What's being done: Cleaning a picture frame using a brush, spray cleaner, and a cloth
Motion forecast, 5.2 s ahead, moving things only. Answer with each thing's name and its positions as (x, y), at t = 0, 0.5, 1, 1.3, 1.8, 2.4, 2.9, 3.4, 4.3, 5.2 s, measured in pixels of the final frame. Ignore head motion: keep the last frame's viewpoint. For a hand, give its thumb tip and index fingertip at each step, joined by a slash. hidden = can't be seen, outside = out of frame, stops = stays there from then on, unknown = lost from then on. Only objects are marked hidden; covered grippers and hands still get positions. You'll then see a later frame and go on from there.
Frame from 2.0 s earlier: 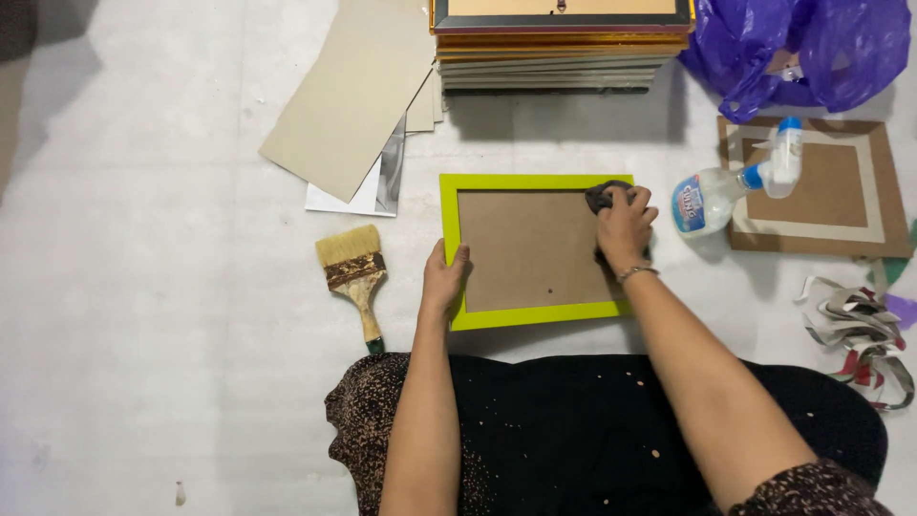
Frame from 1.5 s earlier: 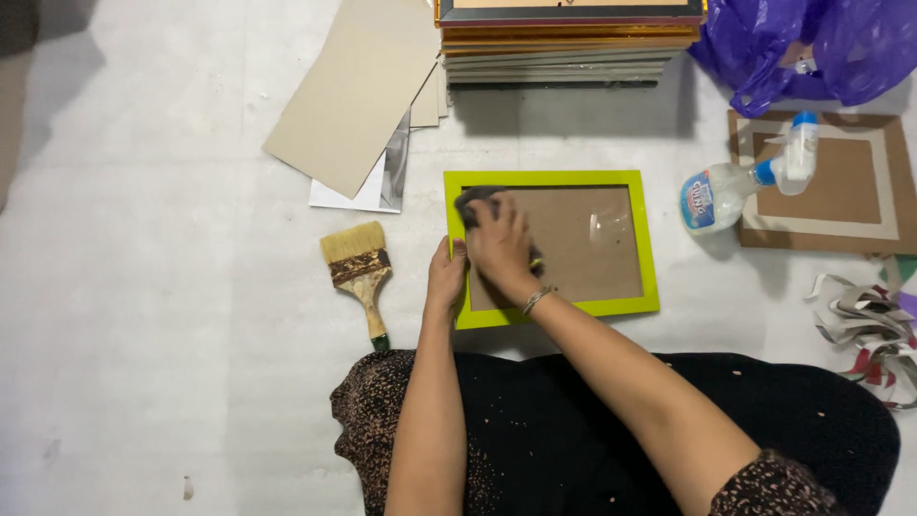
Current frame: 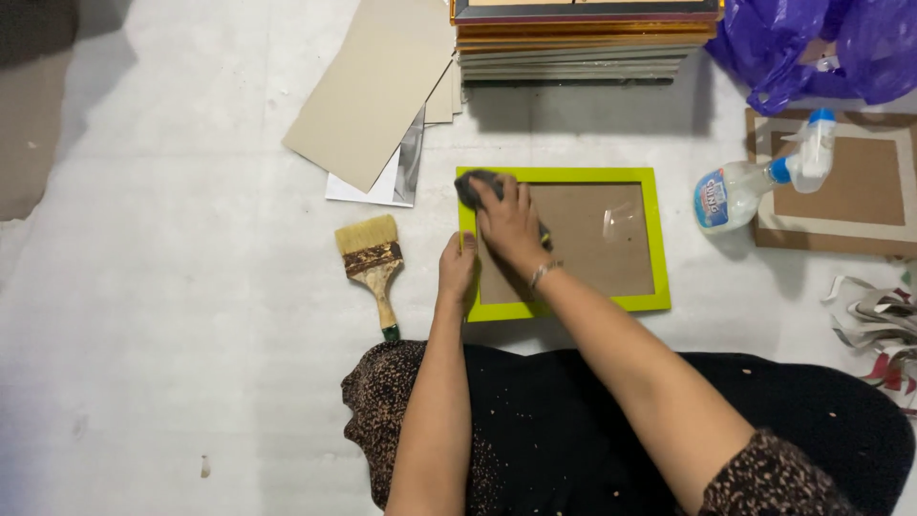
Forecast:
dark gray cloth: (487, 195) (588, 182) (552, 215) (569, 232) (524, 294) (521, 280) (652, 274) (648, 192) (594, 208) (635, 232)
left hand: (465, 232)/(476, 242) (483, 233)/(482, 242) (463, 222)/(469, 228) (464, 225)/(464, 229) (454, 229)/(471, 227) (477, 224)/(477, 223) (480, 229)/(482, 228) (475, 229)/(472, 225) (475, 233)/(479, 235) (473, 222)/(483, 223)
right hand: (480, 212)/(472, 182) (584, 201)/(584, 170) (535, 228)/(543, 203) (566, 248)/(557, 224) (513, 319)/(503, 299) (517, 304)/(504, 289) (649, 281)/(643, 266) (642, 197)/(649, 187) (589, 221)/(583, 204) (620, 249)/(627, 227)

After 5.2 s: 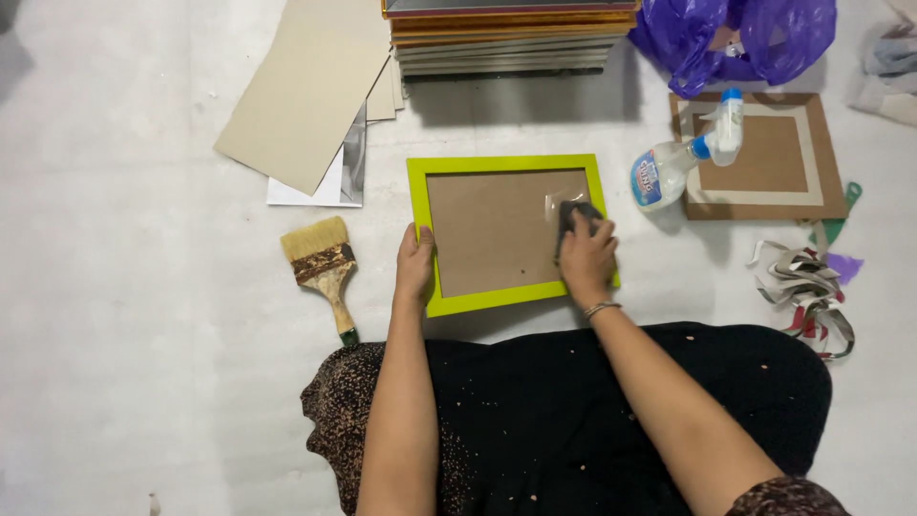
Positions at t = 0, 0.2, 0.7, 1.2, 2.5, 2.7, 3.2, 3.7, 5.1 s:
lime green picture frame: (512, 232) (508, 233) (512, 227) (511, 230) (518, 232) (512, 230) (511, 219) (510, 220) (533, 195)
dark gray cloth: (577, 221) (494, 256) (422, 179) (443, 265) (469, 271) (464, 280) (587, 214) (597, 211) (643, 176)
left hand: (422, 223)/(433, 224) (418, 215)/(417, 220) (393, 220)/(418, 217) (367, 236)/(431, 212) (434, 230)/(437, 227) (425, 228)/(434, 229) (427, 224)/(434, 229) (434, 224)/(430, 228) (434, 243)/(429, 227)
right hand: (566, 238)/(570, 216) (497, 280)/(484, 255) (423, 196)/(412, 172) (443, 283)/(428, 255) (462, 297)/(466, 269) (466, 310)/(459, 279) (589, 220)/(589, 195) (595, 214)/(607, 179) (624, 188)/(644, 149)

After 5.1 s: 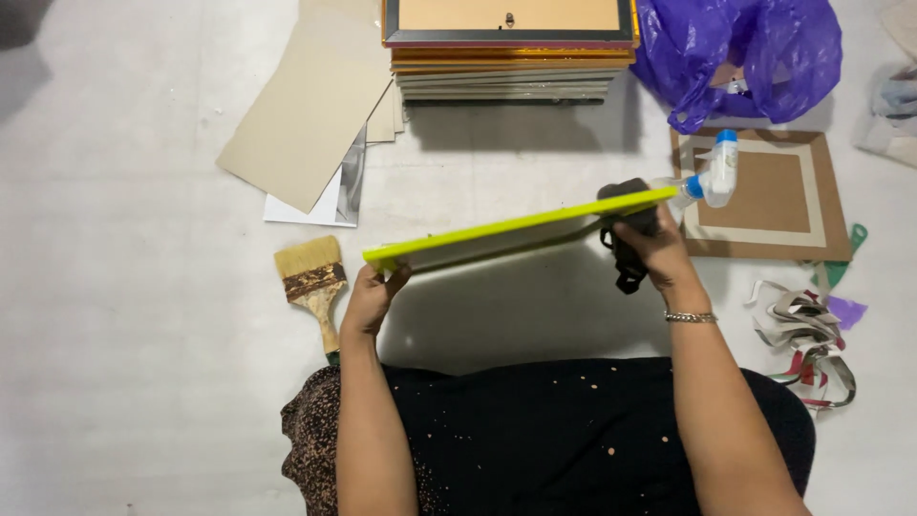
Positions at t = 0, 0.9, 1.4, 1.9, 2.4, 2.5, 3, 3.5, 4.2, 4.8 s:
lime green picture frame: (516, 234) (502, 239) (515, 237) (504, 236) (501, 236) (498, 244) (501, 244) (499, 245) (506, 250) (584, 213)
dark gray cloth: (626, 222) (680, 192) (402, 240) (461, 219) (565, 197) (610, 192) (610, 194) (638, 215) (625, 244) (643, 269)
left hand: (414, 275)/(411, 259) (379, 259)/(395, 244) (387, 254)/(398, 248) (382, 253)/(395, 247) (379, 254)/(395, 248) (376, 258)/(392, 245) (519, 238)/(493, 201) (560, 229)/(551, 215) (555, 240)/(556, 229) (489, 216)/(488, 206)
right hand: (607, 233)/(629, 196) (642, 197)/(699, 171) (419, 255)/(393, 231) (453, 243)/(447, 208) (558, 220)/(552, 188) (596, 216)/(596, 175) (611, 215)/(606, 176) (669, 193)/(668, 179) (668, 216)/(645, 206) (699, 220)/(652, 199)

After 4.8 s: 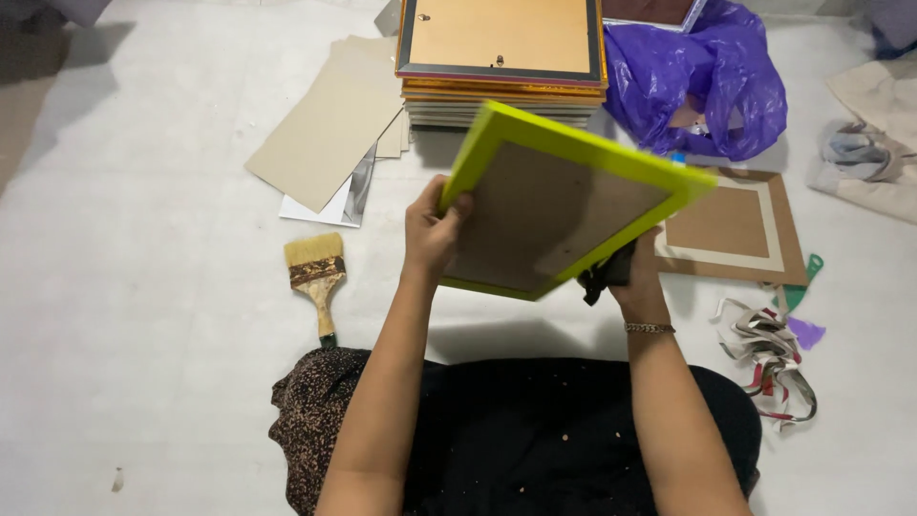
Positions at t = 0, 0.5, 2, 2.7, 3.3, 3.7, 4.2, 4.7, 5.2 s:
lime green picture frame: (552, 209) (492, 223) (501, 236) (503, 235) (506, 238) (500, 235) (497, 223) (555, 205) (540, 229)
dark gray cloth: (608, 269) (605, 278) (432, 213) (468, 214) (587, 224) (591, 225) (630, 240) (677, 214) (655, 224)
left hand: (469, 198)/(468, 190) (402, 218)/(418, 201) (366, 209)/(408, 212) (372, 207)/(399, 221) (375, 206)/(399, 226) (509, 212)/(505, 186) (549, 211)/(542, 205) (515, 211)/(505, 202) (456, 225)/(456, 220)
right hand: (652, 225)/(615, 210) (558, 280)/(562, 252) (421, 231)/(420, 202) (454, 228)/(460, 201) (580, 237)/(588, 204) (591, 234)/(594, 207) (619, 235)/(640, 206) (662, 215)/(687, 200) (635, 209)/(666, 193)

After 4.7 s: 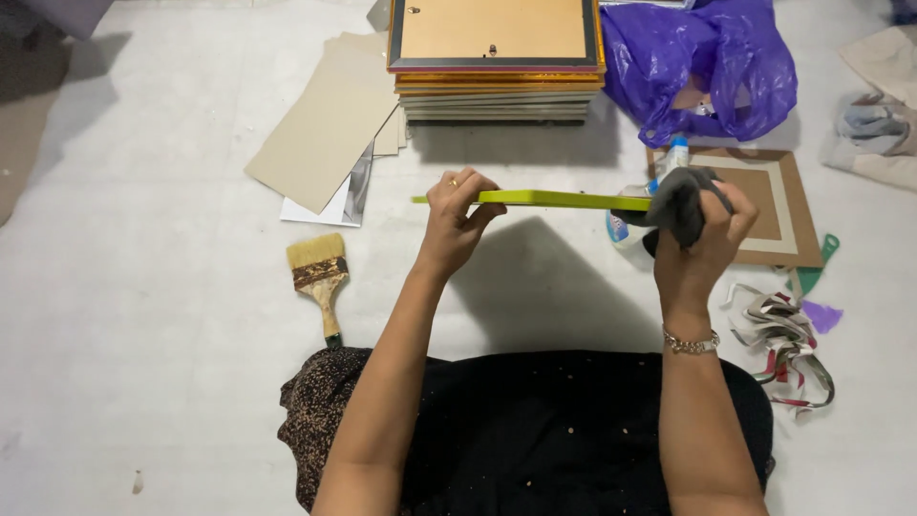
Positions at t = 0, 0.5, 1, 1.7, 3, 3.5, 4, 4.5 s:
lime green picture frame: (552, 201) (538, 224) (536, 221) (544, 221) (540, 232) (525, 233) stops
dark gray cloth: (679, 205) (655, 218) (404, 223) (465, 226) (513, 235) (472, 238) (433, 240) (606, 224)
left hand: (510, 208)/(500, 199) (452, 223)/(452, 219) (451, 223)/(452, 221) (452, 223)/(453, 224) (415, 247)/(379, 217) (413, 249)/(429, 236) (423, 243)/(422, 237) (407, 242)/(422, 234)
right hand: (663, 207)/(689, 190) (634, 203)/(665, 185) (426, 228)/(401, 208) (494, 223)/(469, 206) (540, 237)/(521, 215) (508, 245)/(485, 213) (465, 252)/(435, 213) (616, 236)/(595, 208)

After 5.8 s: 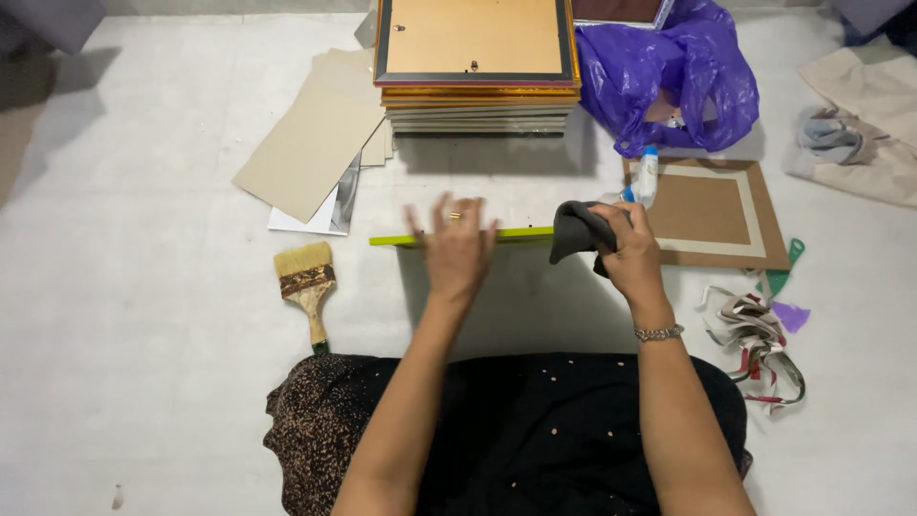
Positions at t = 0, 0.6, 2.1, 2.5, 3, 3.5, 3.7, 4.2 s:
lime green picture frame: (494, 235) (489, 209) (506, 224) (499, 224) (443, 199) (443, 250) stops
dark gray cloth: (580, 232) (607, 239) (557, 220) (563, 232) (561, 269) (588, 251) (570, 262) (557, 258)
left hand: (500, 230)/(485, 206) (516, 208)/(500, 199) (422, 241)/(421, 234) (425, 242)/(422, 235) (394, 258)/(391, 245) (420, 280)/(417, 292) (422, 281)/(424, 292) (435, 280)/(458, 305)
right hand: (596, 242)/(589, 211) (586, 231)/(617, 199) (561, 233)/(560, 198) (560, 242)/(593, 200) (557, 254)/(568, 239) (588, 239)/(619, 239) (572, 239)/(577, 258) (547, 263)/(573, 257)

